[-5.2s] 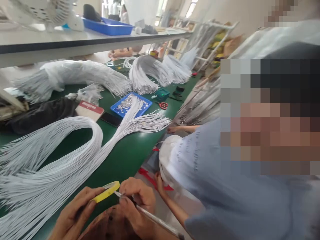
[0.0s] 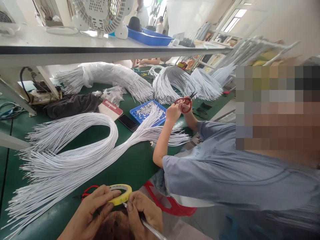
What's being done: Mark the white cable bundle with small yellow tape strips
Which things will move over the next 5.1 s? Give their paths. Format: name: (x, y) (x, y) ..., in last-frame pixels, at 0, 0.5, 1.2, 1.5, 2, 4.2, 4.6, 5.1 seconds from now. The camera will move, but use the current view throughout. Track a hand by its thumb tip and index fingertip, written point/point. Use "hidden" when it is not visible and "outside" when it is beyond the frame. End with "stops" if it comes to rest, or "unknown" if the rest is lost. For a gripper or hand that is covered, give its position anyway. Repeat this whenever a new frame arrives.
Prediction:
yellow tape roll: (119, 194) (118, 194) (115, 196) (115, 196) (115, 196) (109, 206) (115, 207) (115, 205)
silver and black pen: hidden (146, 223) (138, 225) (138, 225) (138, 226) hidden (136, 234) (137, 233)
left hand: (114, 209)/(122, 194) (112, 207)/(121, 192) (109, 207)/(122, 192) (109, 207)/(123, 193) (110, 207)/(123, 193) (102, 218)/(114, 196) (106, 215)/(118, 195) (106, 215)/(119, 197)

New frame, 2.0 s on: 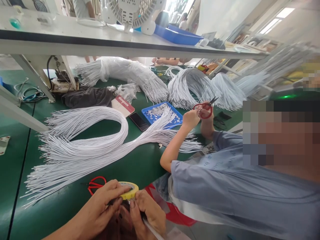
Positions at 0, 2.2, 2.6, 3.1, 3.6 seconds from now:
yellow tape roll: (126, 190) (121, 198) (125, 200) stops
silver and black pen: (147, 223) hidden (147, 232) (148, 231) (146, 234)
left hand: (121, 199)/(135, 189) (114, 208)/(126, 190) (116, 207)/(129, 190) (117, 207)/(129, 191) (118, 208)/(130, 193)

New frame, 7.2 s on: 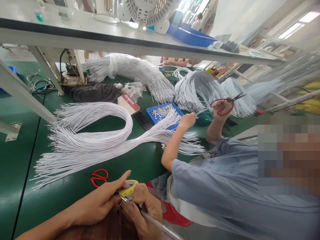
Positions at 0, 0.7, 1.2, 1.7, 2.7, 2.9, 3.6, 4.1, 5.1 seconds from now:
yellow tape roll: (128, 188) hidden hidden (93, 156) (52, 217) outside hidden outside outside
silver and black pen: (151, 219) hidden hidden (144, 114) (145, 121) (145, 121) (145, 121) (145, 121) hidden
right hand: (130, 202)/(133, 212) (128, 183)/(123, 183) unknown

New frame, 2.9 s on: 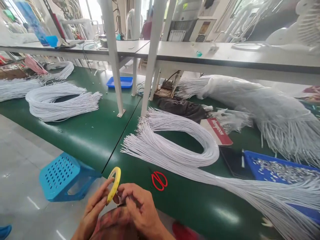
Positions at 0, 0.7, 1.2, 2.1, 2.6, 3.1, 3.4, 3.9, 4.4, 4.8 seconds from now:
yellow tape roll: (114, 185) (69, 196) (84, 189) (55, 233) outside outside outside outside outside outside
red-handled scissors: (158, 179) (158, 179) (158, 179) hidden hidden outside outside outside outside (22, 129)
left hand: (104, 196)/(110, 180) (70, 212)/(76, 192) (88, 202)/(90, 186) (49, 238)/(48, 220) outside outside outside outside outside outside
right hand: (127, 197)/(121, 199) (82, 194)/(78, 194) (101, 183)/(99, 191) unknown

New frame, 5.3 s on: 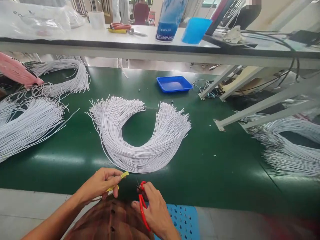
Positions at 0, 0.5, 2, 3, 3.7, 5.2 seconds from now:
yellow tape roll: (114, 183) (122, 166) (88, 125) (115, 125) (103, 167) hidden
red-handled scissors: (142, 200) (136, 180) (135, 168) (129, 178) (122, 183) (128, 173)
left hand: (124, 176)/(126, 178) (126, 163)/(130, 162) (103, 139)/(101, 122) (135, 139)/(135, 133) (104, 161)/(107, 150) (120, 156)/(111, 151)
right hand: (135, 202)/(139, 194) (128, 176)/(132, 177) (127, 164)/(138, 173) (125, 180)/(131, 178) (117, 187)/(122, 181) (129, 168)/(131, 171)

